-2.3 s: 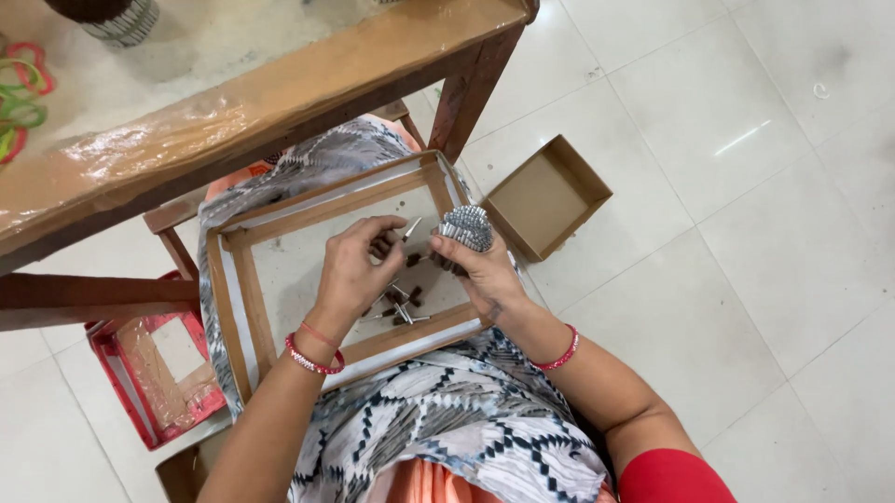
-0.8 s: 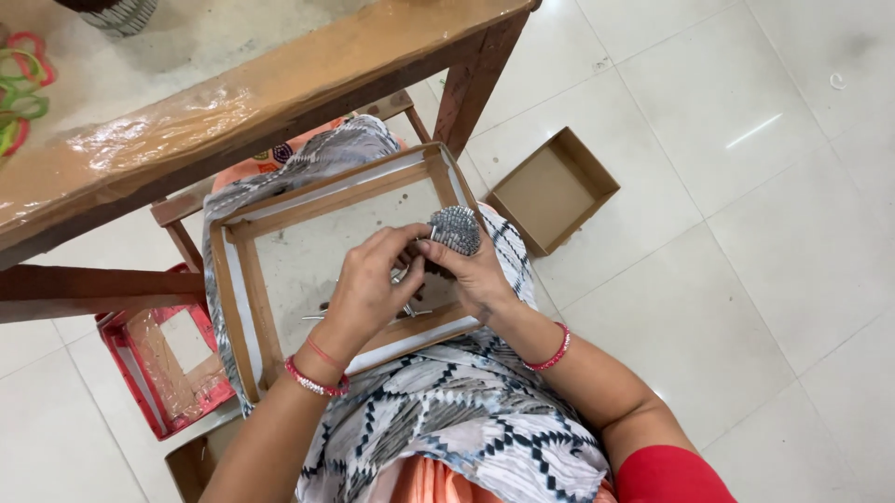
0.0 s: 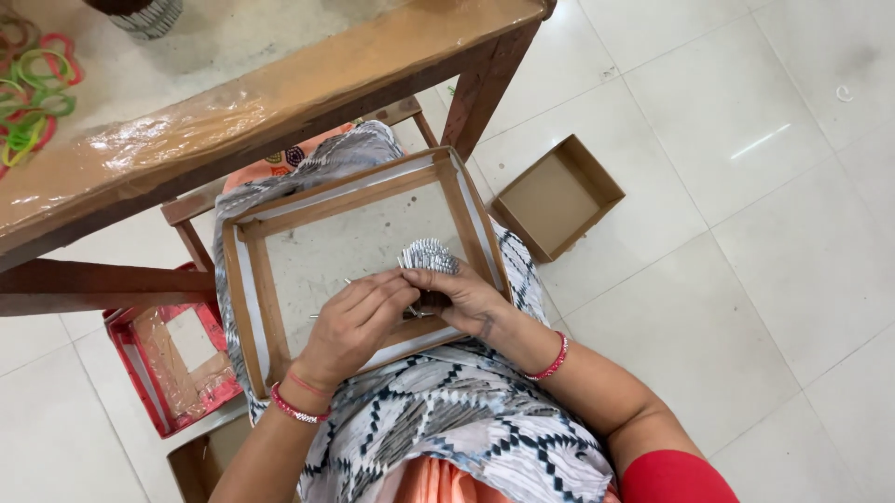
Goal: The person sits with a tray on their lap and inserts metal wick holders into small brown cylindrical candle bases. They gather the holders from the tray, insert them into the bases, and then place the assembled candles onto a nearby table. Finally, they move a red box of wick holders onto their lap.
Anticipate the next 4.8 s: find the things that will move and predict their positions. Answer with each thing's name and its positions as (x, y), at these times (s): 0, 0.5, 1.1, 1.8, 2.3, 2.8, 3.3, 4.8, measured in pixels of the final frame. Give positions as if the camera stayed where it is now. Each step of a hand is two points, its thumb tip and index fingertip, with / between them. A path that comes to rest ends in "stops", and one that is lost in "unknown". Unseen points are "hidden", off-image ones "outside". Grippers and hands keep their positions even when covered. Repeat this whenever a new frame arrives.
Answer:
bundle of brown brush heads with metal stems: (428, 267) (426, 278) (416, 281) (406, 285) (412, 279) (440, 268) (445, 256) (460, 228)
left hand: (402, 308)/(410, 288) (433, 320)/(424, 244) (443, 364)/(443, 308) (366, 321)/(365, 307) (370, 313)/(367, 293) (377, 306)/(373, 286) (365, 288)/(348, 277) (395, 250)/(399, 239)
right hand: (419, 272)/(410, 268) (411, 294)/(402, 267) (421, 343)/(403, 312) (393, 312)/(392, 287) (396, 295)/(398, 276) (417, 283)/(420, 266) (428, 268)/(430, 254) (433, 251)/(446, 217)

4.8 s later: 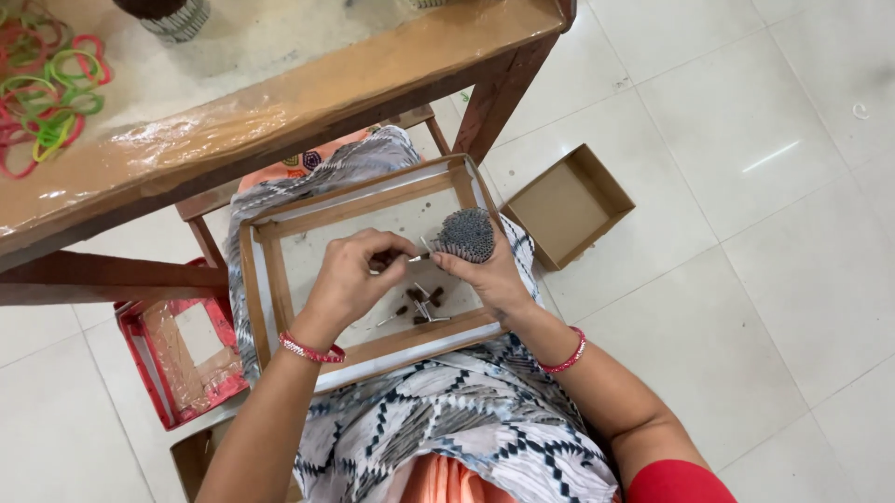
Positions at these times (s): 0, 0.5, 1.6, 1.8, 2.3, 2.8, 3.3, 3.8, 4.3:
bundle of brown brush heads with metal stems: (466, 238) (443, 261) (432, 279) (428, 284) (468, 253) (461, 256) (448, 271) (468, 248) (450, 257)
left hand: (403, 259)/(407, 248) (440, 302)/(420, 221) (318, 301)/(312, 284) (388, 310)/(390, 290) (400, 286)/(401, 263) (393, 317)/(397, 292) (422, 313)/(430, 297) (404, 316)/(415, 304) (424, 287)/(419, 255)
right hand: (440, 259)/(452, 226) (432, 276)/(426, 257) (418, 294)/(416, 283) (422, 289)/(416, 286) (447, 270)/(449, 256) (445, 271)/(445, 259) (439, 283)/(433, 273) (458, 261)/(455, 251) (430, 276)/(432, 255)

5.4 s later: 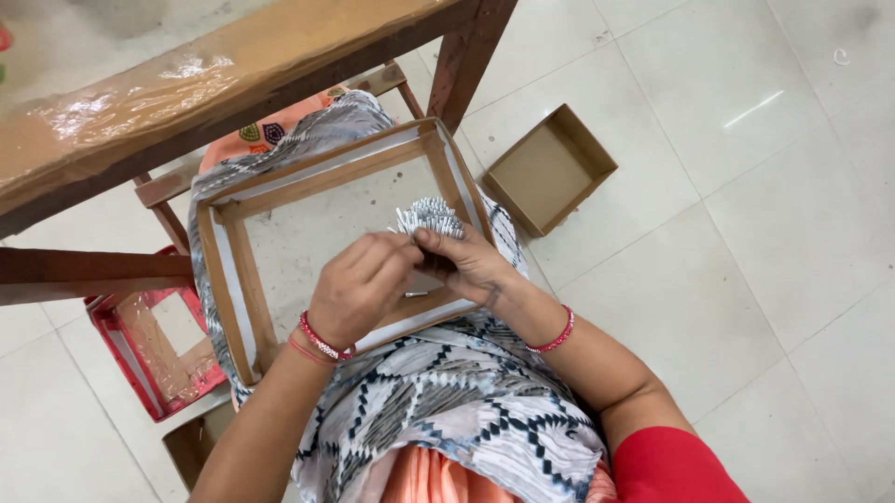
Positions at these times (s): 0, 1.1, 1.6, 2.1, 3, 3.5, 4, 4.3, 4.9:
bundle of brown brush heads with metal stems: (431, 228) hidden hidden hidden (366, 280) (388, 303) (378, 249) (363, 229) (368, 184)

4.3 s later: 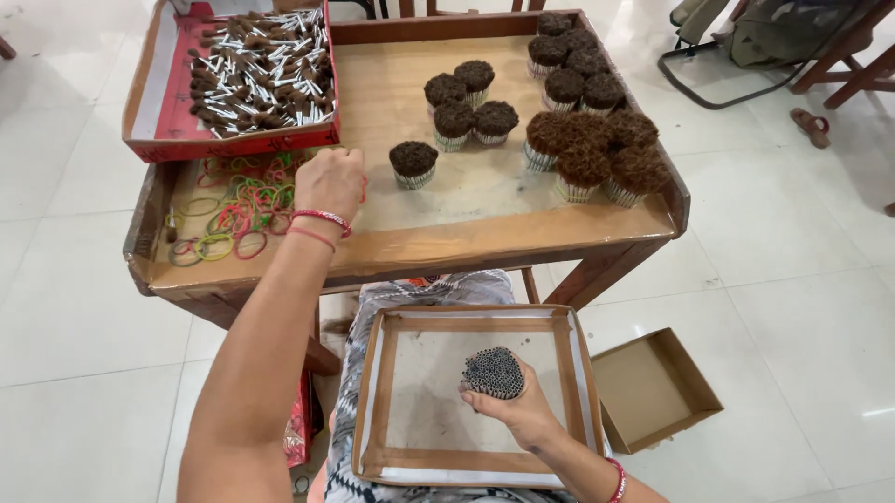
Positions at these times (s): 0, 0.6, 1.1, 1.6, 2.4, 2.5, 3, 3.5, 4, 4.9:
bundle of brown brush heads with metal stems: (492, 374) (510, 343) (535, 333) (511, 362) (490, 368) (484, 380) (514, 342) (518, 344) (515, 347) (497, 400)
pink rubber band: hidden hidden hidden (455, 380) (494, 388) (502, 381) (477, 352) (477, 341) (506, 370) hidden
left hand: (354, 171)/(353, 171) (327, 166)/(327, 164) (422, 191)/(421, 184) (440, 380)/(444, 363) (505, 427)/(484, 349) (513, 421)/(495, 340) (479, 387)/(468, 348) (466, 358)/(464, 337) (490, 389)/(497, 327) (504, 432)/(522, 385)
right hand: (469, 398)/(474, 366) (487, 359)/(492, 332) (506, 346)/(512, 313) (495, 386)/(496, 338) (471, 376)/(488, 338) (468, 387)/(482, 342) (483, 351)/(524, 323) (483, 352)/(508, 320) (488, 376)/(493, 340) (478, 404)/(473, 355)

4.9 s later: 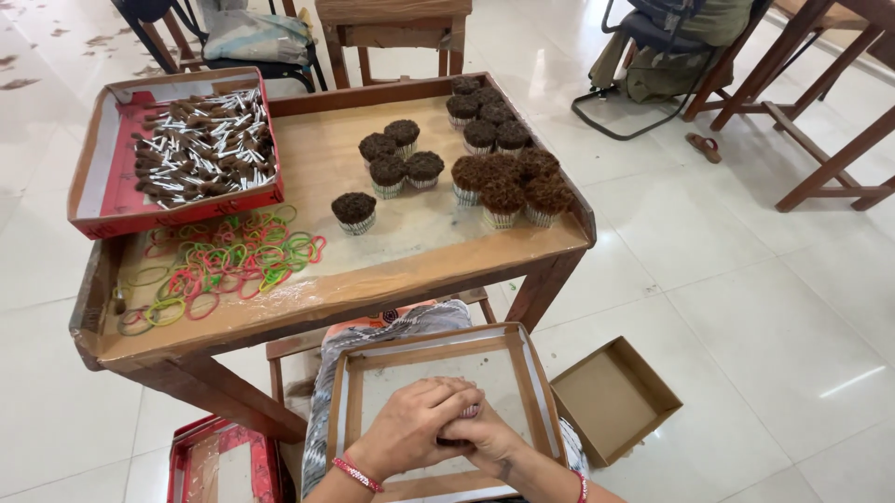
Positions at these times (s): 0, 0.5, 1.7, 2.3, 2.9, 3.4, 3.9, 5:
bundle of brown brush heads with metal stems: (460, 422) (445, 370) hidden (401, 228) (408, 227) (414, 245) (404, 240) (420, 230)
left hand: (468, 450)/(477, 401) (460, 393)/(468, 330) (426, 227)/(422, 208) (425, 240)/(412, 220) (430, 235)/(429, 200) (428, 253)/(417, 222) (420, 265)/(405, 207) (439, 231)/(429, 203)
right hand: (444, 432)/(435, 386) (436, 371)/(423, 333) (453, 222)/(455, 206) (465, 238)/(465, 229) (466, 238)/(466, 229) (468, 237)/(468, 230) (430, 262)/(421, 227) (457, 246)/(450, 228)

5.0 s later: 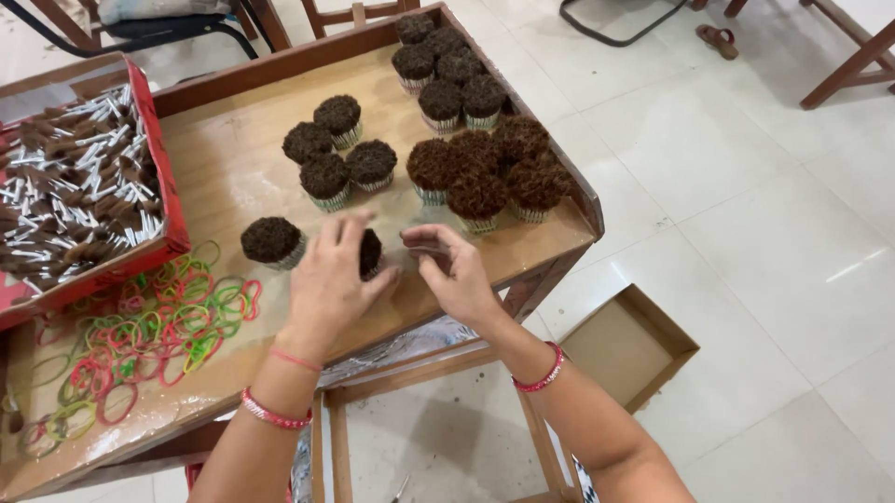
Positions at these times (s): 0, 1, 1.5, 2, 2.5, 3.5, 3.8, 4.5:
bundle of brown brush heads with metal stems: (365, 253) (348, 253) (363, 273) hidden hidden (361, 261) (356, 267) (339, 162)
single brush head with metal stem: (401, 489) (401, 489) (409, 397) (397, 332) hidden hidden hidden hidden
dark brown brush head bundle: (273, 243) (273, 243) (273, 243) (273, 243) (273, 243) (273, 243) (273, 243) (304, 172)
dark brown brush head bundle: (324, 182) (324, 182) (324, 182) (324, 182) (324, 182) (324, 182) (324, 182) (297, 132)
dark brown brush head bundle: (371, 165) (371, 165) (371, 165) (371, 165) (371, 165) (371, 165) (371, 165) (335, 119)
dark brown brush head bundle: (308, 144) (308, 144) (308, 144) (308, 144) (308, 144) (308, 144) (308, 144) (274, 109)
dark brown brush head bundle: (337, 120) (337, 120) (337, 120) (337, 120) (337, 120) (337, 120) (337, 120) (329, 87)
left hand: (391, 249)/(370, 213) (369, 268)/(362, 213) (362, 245)/(354, 219) (378, 251)/(379, 248) (369, 247)/(376, 245) (379, 264)/(369, 237) (380, 280)/(355, 218) (330, 200)/(271, 122)
right hand: (422, 257)/(408, 236) (432, 253)/(419, 241) (430, 423)/(404, 412) (405, 344)/(384, 330) (386, 278)/(378, 268) (438, 258)/(438, 250) (438, 258)/(439, 248) (345, 198)/(369, 119)

